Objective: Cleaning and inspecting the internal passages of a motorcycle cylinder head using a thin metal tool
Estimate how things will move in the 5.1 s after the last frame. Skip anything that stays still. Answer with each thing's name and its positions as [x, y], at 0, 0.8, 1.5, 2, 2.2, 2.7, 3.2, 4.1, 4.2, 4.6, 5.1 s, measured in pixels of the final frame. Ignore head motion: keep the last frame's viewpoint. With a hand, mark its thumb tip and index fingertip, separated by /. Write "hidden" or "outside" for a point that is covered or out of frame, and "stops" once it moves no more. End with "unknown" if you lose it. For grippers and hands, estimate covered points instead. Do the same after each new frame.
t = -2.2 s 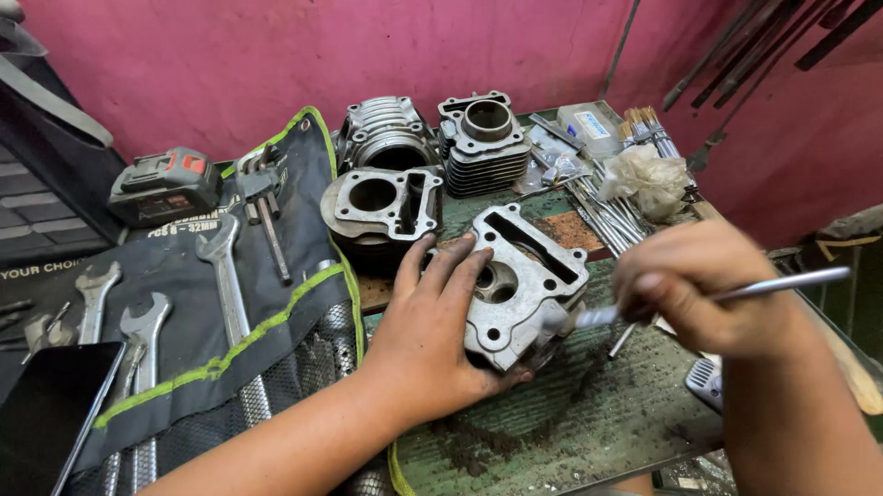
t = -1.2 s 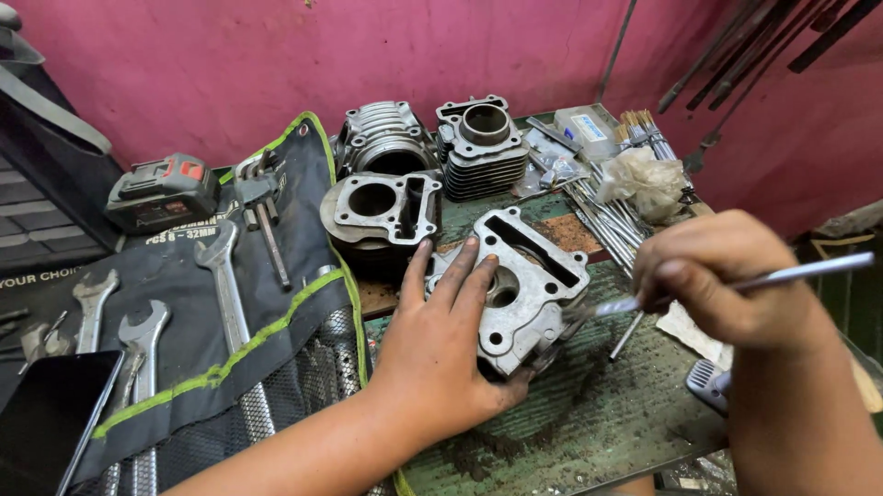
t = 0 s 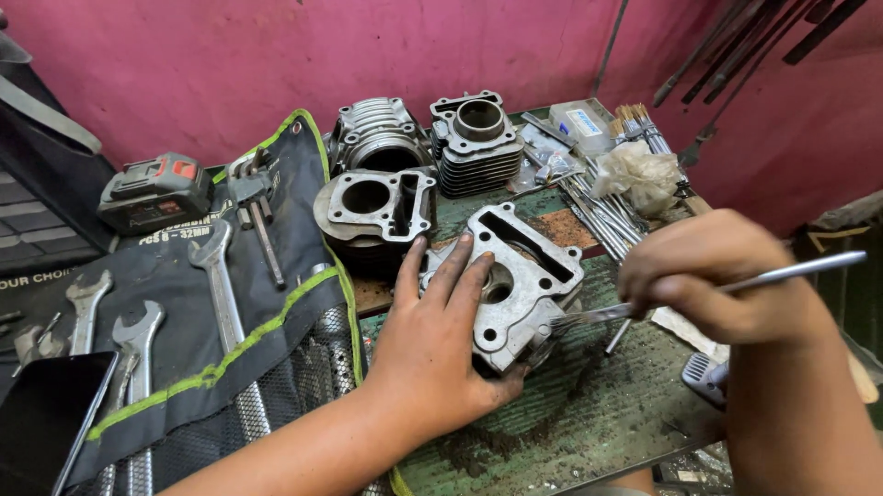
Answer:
thin silver-handled brush: [704, 292] [687, 297] [674, 264] [631, 285] [697, 271] [690, 293] [623, 312] [661, 227] [635, 235] [660, 244] [656, 263]
left hand: [523, 379]/[486, 260] [524, 378]/[485, 260] [533, 369]/[442, 249] [476, 364]/[500, 248] [550, 409]/[503, 258] [508, 383]/[488, 293] [497, 380]/[501, 285] [483, 379]/[509, 286] [475, 378]/[508, 285] [584, 387]/[493, 266] [512, 358]/[515, 280]
right hand: [658, 291]/[637, 309] [636, 312]/[620, 312] [615, 250]/[618, 272] [587, 306]/[580, 297] [628, 261]/[642, 282] [654, 303]/[624, 305] [547, 324]/[574, 324] [579, 239]/[620, 273] [563, 259]/[586, 268] [584, 291]/[594, 283] [596, 307]/[577, 301]

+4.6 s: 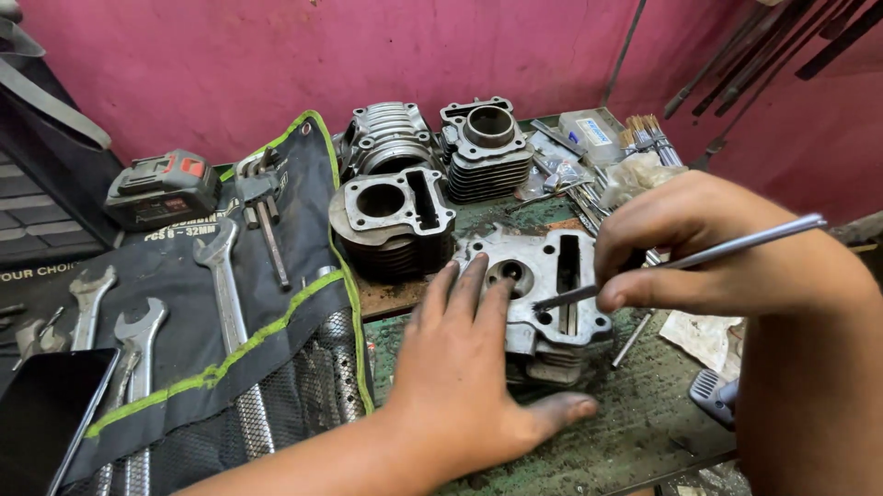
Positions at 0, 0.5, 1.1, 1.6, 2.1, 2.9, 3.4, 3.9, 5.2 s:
grey metal cylinder head: [530, 300] [531, 303] [540, 305] [548, 309] [547, 306] [537, 311] [551, 336] [541, 321] [544, 325]
thin silver-handled brush: [679, 263] [675, 283] [640, 250] [600, 236] [599, 201] [594, 213] [645, 198] [630, 208] [678, 190]
left hand: [592, 405]/[501, 276] [518, 372]/[523, 291] [537, 396]/[509, 288] [520, 399]/[510, 243] [523, 388]/[505, 243] [488, 396]/[498, 253] [495, 423]/[522, 286] [500, 407]/[498, 255] [482, 393]/[500, 276]
right hand: [599, 309]/[608, 300] [612, 327]/[590, 318] [575, 275]/[556, 272] [550, 262]/[558, 264] [555, 217]/[564, 237] [544, 226]/[547, 239] [599, 198]/[584, 228] [576, 219]/[573, 232] [634, 182]/[603, 206]

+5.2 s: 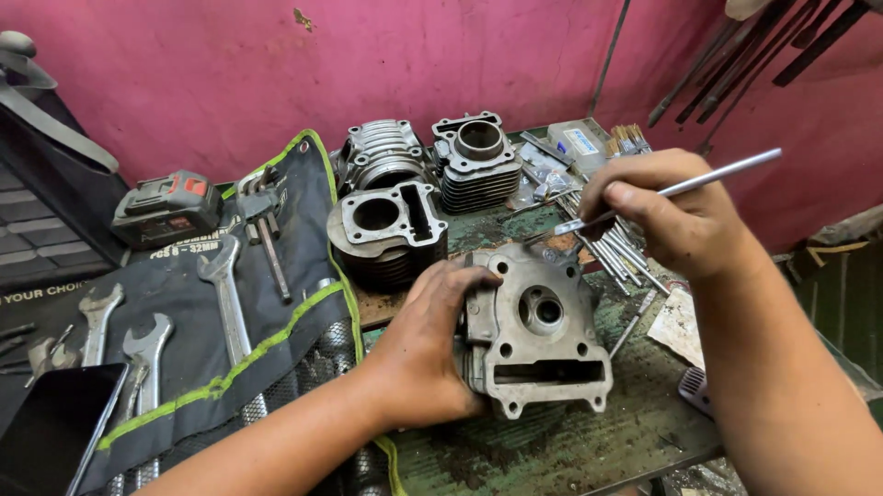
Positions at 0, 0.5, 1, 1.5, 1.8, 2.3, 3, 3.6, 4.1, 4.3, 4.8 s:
grey metal cylinder head: [535, 328] [521, 319] [517, 317] [517, 311] [515, 309] [511, 306] [519, 301] [523, 305] stops
thin silver-handled brush: [651, 198] [674, 207] [669, 202] [670, 208] [665, 207] [662, 203] [639, 240] [623, 240] [619, 234] [619, 254] [627, 250]
left hand: [479, 395]/[492, 283] [471, 370]/[467, 274] [474, 369]/[471, 265] [469, 366]/[467, 263] [464, 366]/[466, 261] [469, 364]/[464, 259] [486, 367]/[453, 222] [485, 364]/[466, 230] [483, 365]/[461, 229] [478, 367]/[463, 229] [486, 363]/[463, 234]
right hand: [610, 193]/[585, 214] [614, 200]/[609, 238] [623, 182]/[595, 221] [612, 193]/[611, 236] [606, 191]/[612, 236] [615, 191]/[592, 223] [576, 223]/[554, 256] [564, 225]/[546, 246] [564, 213]/[552, 244] [556, 262]/[549, 292] [572, 255]/[563, 282]

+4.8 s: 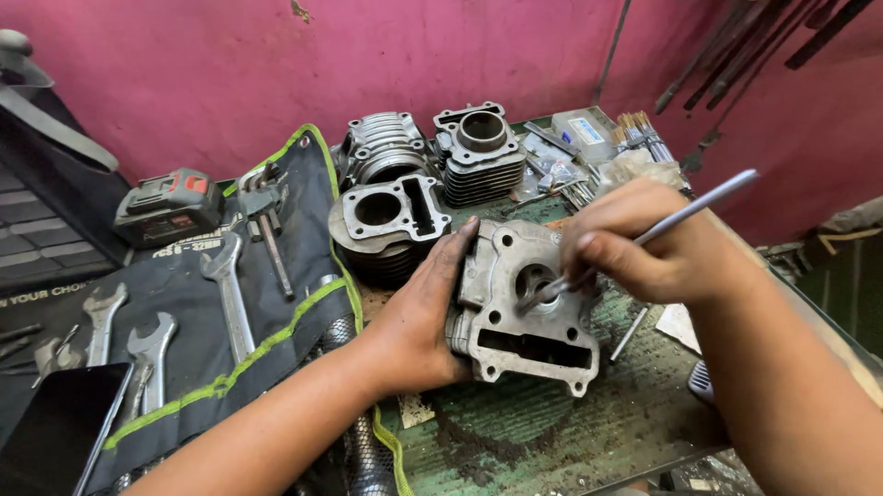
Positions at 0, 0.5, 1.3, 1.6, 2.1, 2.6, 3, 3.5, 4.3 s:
grey metal cylinder head: [528, 303] [529, 304] [534, 302] [540, 323] [521, 335] [512, 339] [523, 340] stops
thin silver-handled brush: [637, 242] [634, 237] [635, 217] [633, 249] [652, 323] [603, 395] [607, 388] [590, 452] [613, 423]
left hand: [492, 360]/[467, 228] [497, 357]/[472, 226] [490, 344]/[488, 230] [501, 346]/[511, 247] [488, 308]/[508, 256] [422, 359]/[425, 268] [511, 419]/[528, 243] [473, 440]/[518, 257] [478, 450]/[535, 260]
right hand: [581, 248]/[571, 276] [577, 242]/[574, 272] [578, 224]/[565, 227] [577, 286]/[574, 266] [614, 311]/[592, 279] [576, 385]/[558, 348] [586, 389]/[566, 341] [561, 446]/[532, 409] [597, 419]/[575, 380]

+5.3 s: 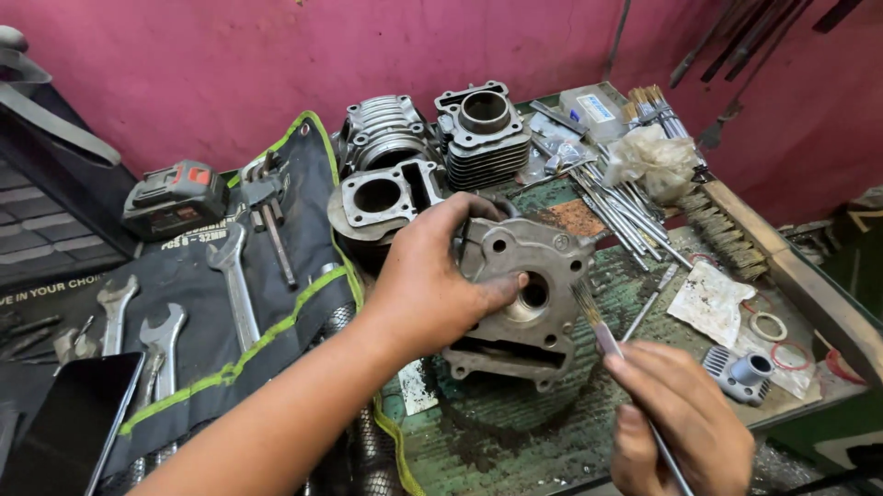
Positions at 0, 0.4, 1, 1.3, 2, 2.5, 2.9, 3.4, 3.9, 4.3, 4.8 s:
grey metal cylinder head: [516, 300] [514, 314] [514, 320] [512, 320] [504, 321] [499, 334] [508, 334] stops
thin silver-handled brush: [632, 393] [604, 386] [577, 418] [568, 392] [560, 407] [578, 396] [589, 401] [612, 408] [563, 401] [568, 409] [594, 410]
left hand: [521, 281]/[497, 225] [471, 258]/[488, 241] [463, 263]/[504, 253] [453, 261]/[505, 250] [449, 270]/[503, 249] [459, 274]/[498, 260] [466, 285]/[499, 244] [473, 280]/[502, 264] [460, 292]/[516, 258] [452, 289]/[507, 266] [454, 289]/[505, 271]
right hand: [630, 405]/[613, 361] [585, 378]/[575, 336] [557, 416]/[531, 381] [553, 393]/[533, 352] [553, 423]/[526, 385] [565, 406]/[534, 351] [578, 406]/[545, 371] [613, 417]/[569, 373] [554, 416]/[526, 373] [572, 430]/[532, 392] [581, 414]/[541, 391]

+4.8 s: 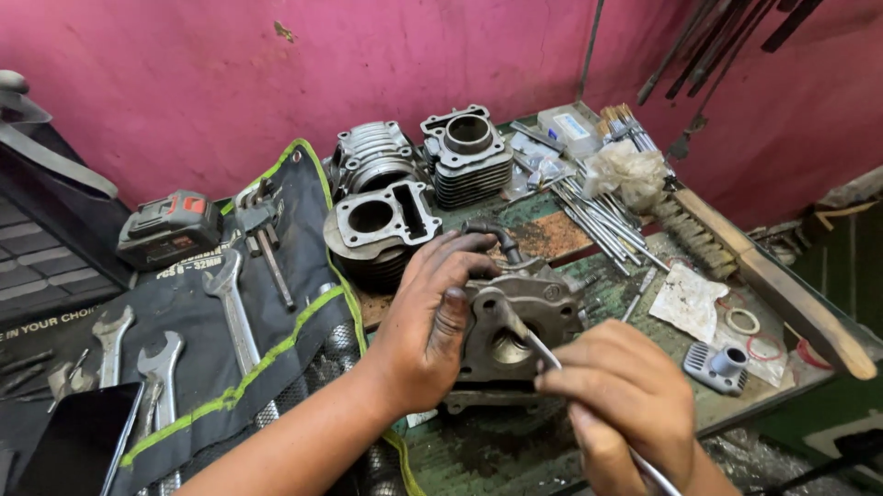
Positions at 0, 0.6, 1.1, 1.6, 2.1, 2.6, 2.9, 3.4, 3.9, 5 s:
grey metal cylinder head: [510, 338] [509, 336] [514, 336] [517, 334] [510, 327] [511, 327] [502, 326] [494, 336] [513, 314] [506, 319]
thin silver-handled brush: [588, 398] [627, 387] [568, 419] [596, 400] [553, 420] [622, 385] [611, 391] [594, 388] [630, 395] [559, 403]
left hand: [456, 294]/[499, 278] [468, 290]/[499, 279] [470, 294]/[498, 279] [473, 291]/[498, 276] [476, 281]/[490, 265] [475, 284]/[489, 267] [461, 273]/[475, 266] [503, 347]/[506, 267] [511, 313]/[474, 294] [481, 305]/[469, 314]
right hand: [577, 402]/[539, 386] [630, 387]/[586, 372] [567, 446]/[532, 405] [595, 416]/[562, 385] [556, 457]/[522, 414] [607, 375]/[571, 365] [591, 372]/[568, 364] [567, 370]/[552, 344] [611, 377]/[596, 338] [545, 397]/[538, 368]

